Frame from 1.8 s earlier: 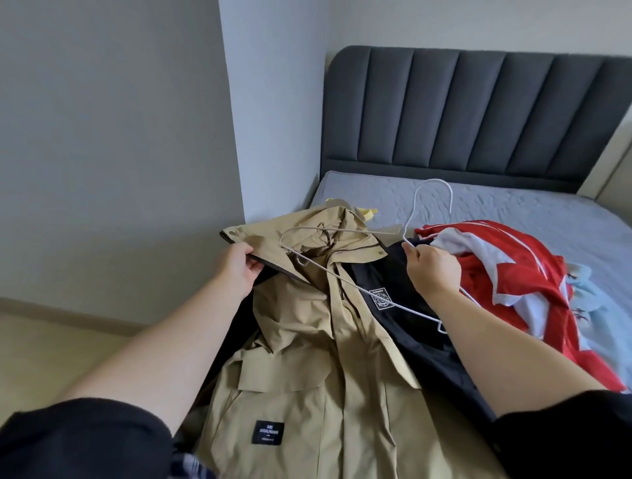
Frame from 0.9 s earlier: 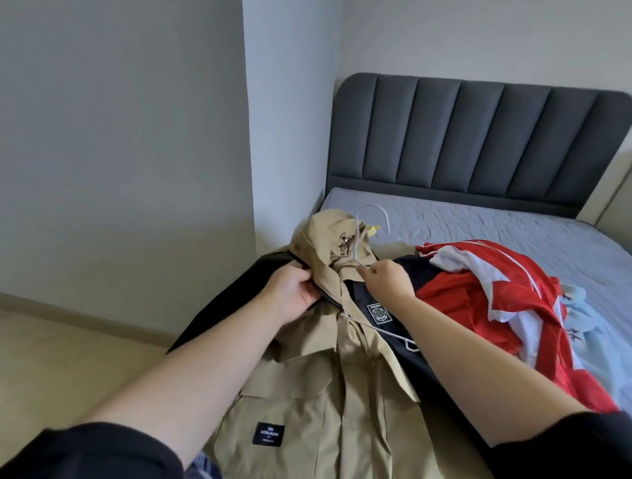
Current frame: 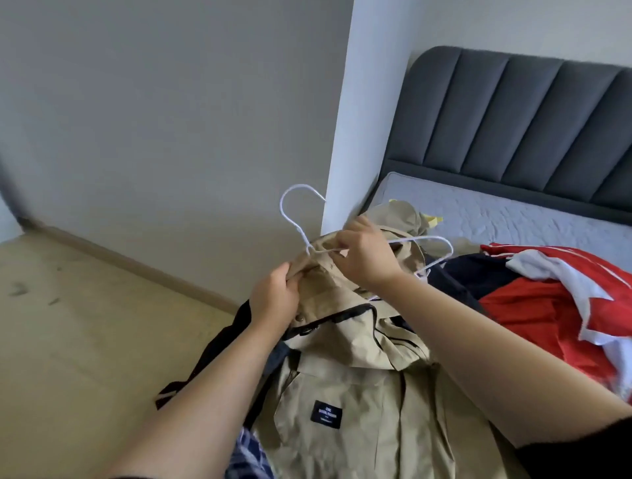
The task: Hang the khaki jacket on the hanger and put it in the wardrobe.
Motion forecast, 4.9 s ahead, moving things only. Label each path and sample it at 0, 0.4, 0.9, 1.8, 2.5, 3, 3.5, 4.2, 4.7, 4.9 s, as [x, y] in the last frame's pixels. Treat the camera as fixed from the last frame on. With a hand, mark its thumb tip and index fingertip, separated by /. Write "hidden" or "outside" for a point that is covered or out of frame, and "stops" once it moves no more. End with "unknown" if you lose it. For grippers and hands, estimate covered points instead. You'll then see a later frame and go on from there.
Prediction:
khaki and black jacket: [360, 375] [362, 386] [365, 383] [359, 380] [348, 322] [187, 24] outside outside outside outside
white wire hanger: [316, 254] [275, 273] [291, 285] [291, 278] [316, 136] outside outside outside outside outside
left hand: [295, 269]/[293, 281] [267, 296]/[267, 310] [263, 312]/[269, 309] [274, 299]/[275, 314] [278, 159]/[283, 172] outside outside outside outside outside
right hand: [339, 254]/[343, 254] [381, 277]/[408, 260] [433, 231]/[429, 238] [342, 242]/[346, 232] [361, 121]/[353, 135] outside outside outside outside outside

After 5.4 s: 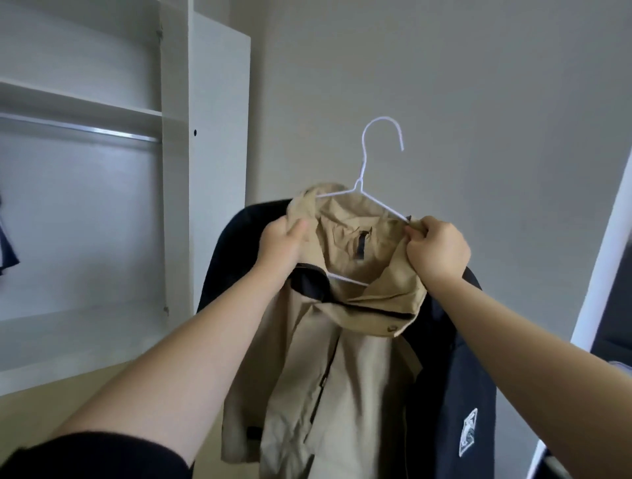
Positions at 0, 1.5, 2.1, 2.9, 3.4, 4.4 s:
khaki and black jacket: [336, 370] [360, 419] [375, 424] [383, 443] [390, 461] [396, 441]
white wire hanger: [358, 191] [353, 246] [364, 244] [369, 272] [386, 286] [364, 246]
left hand: [302, 225]/[307, 233] [319, 251]/[318, 256] [314, 258]/[308, 267] [357, 278]/[341, 289] [381, 290]/[376, 289] [359, 264]/[333, 275]
right hand: [415, 229]/[422, 245] [422, 264]/[428, 275] [439, 260]/[441, 268] [432, 267]/[427, 296] [416, 313]/[418, 322] [460, 277]/[470, 287]

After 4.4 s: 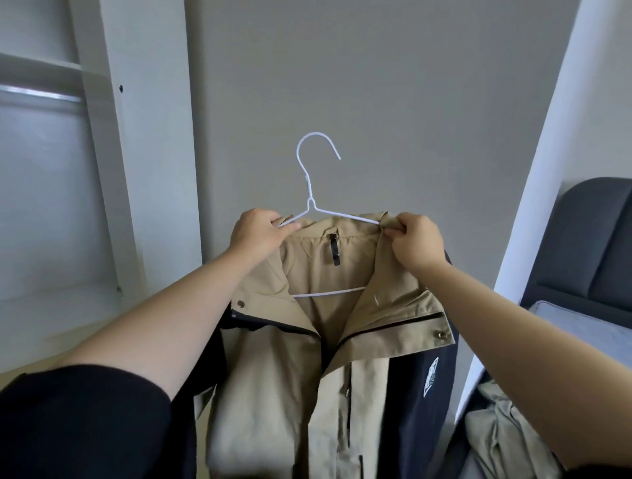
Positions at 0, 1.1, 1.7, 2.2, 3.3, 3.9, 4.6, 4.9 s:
khaki and black jacket: [331, 385] outside outside outside outside outside outside outside
white wire hanger: [312, 208] outside [627, 352] [556, 411] stops
left hand: [296, 224]/[267, 236] [602, 75]/[621, 64] [539, 362]/[538, 366] outside/[526, 444] outside outside outside outside
right hand: [393, 230]/[400, 239] outside outside outside outside outside outside outside

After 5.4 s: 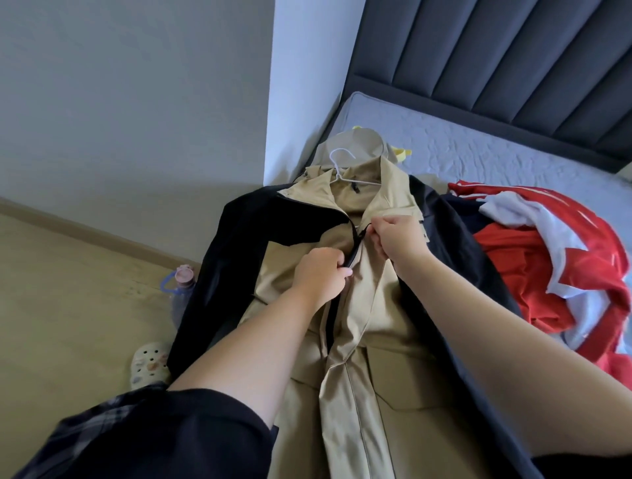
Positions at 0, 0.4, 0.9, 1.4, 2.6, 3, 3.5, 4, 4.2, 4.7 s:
khaki and black jacket: [341, 336] [341, 335] [342, 332] [342, 329] [337, 336] [327, 335] [319, 329] [330, 311] [331, 312] [362, 312]
white wire hanger: [340, 179] [340, 179] [340, 179] [340, 179] [340, 179] [346, 181] [339, 182] [316, 154] [326, 121] hidden
left hand: [348, 267]/[336, 272] [324, 275]/[313, 278] [354, 230]/[327, 236] [328, 242]/[315, 247] [303, 277]/[284, 280] [294, 282]/[275, 283] [285, 282]/[270, 285] [308, 226]/[287, 245] [319, 190]/[308, 213] outside/[265, 11]
right hand: [374, 222]/[369, 236] [379, 196]/[370, 215] [373, 182]/[367, 205] [394, 158]/[383, 179] [388, 196]/[389, 185] [346, 180]/[364, 169] [355, 182]/[356, 177] [340, 106]/[330, 118] [356, 54]/[337, 60] outside

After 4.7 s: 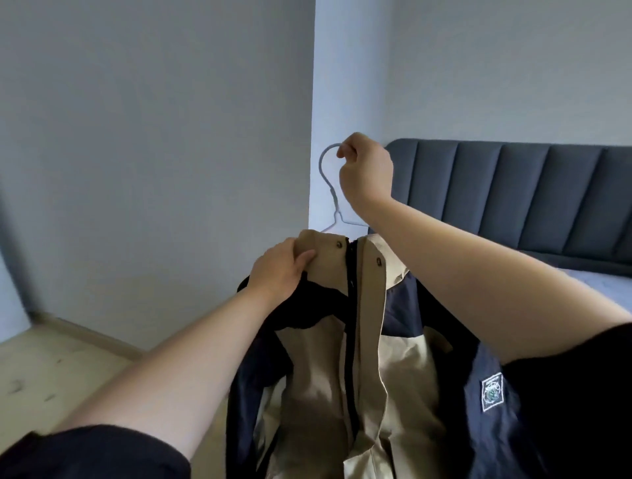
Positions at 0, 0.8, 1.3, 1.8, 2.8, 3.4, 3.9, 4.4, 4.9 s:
khaki and black jacket: [351, 380] [262, 228] [90, 231] outside outside outside outside outside outside
white wire hanger: [338, 220] outside outside outside outside outside outside outside outside
left hand: [311, 248]/[301, 254] [181, 26]/[159, 45] outside outside outside outside outside outside outside
right hand: [356, 161]/[339, 158] outside outside outside outside outside outside outside outside

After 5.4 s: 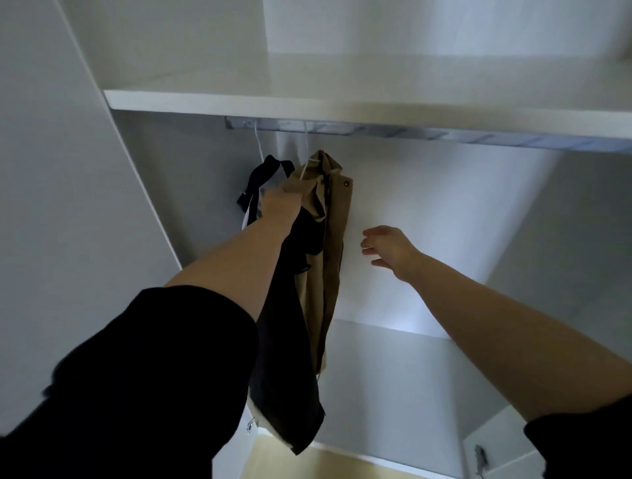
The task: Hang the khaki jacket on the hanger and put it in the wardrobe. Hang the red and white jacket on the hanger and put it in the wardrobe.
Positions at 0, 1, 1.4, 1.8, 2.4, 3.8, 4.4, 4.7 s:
khaki and black jacket: [301, 296] [306, 274] [306, 274] [306, 274] hidden hidden hidden hidden
left hand: [293, 195]/[293, 199] [402, 309]/[410, 264] [589, 466]/[626, 407] unknown
right hand: [364, 244]/[362, 234] [454, 311]/[451, 282] outside unknown

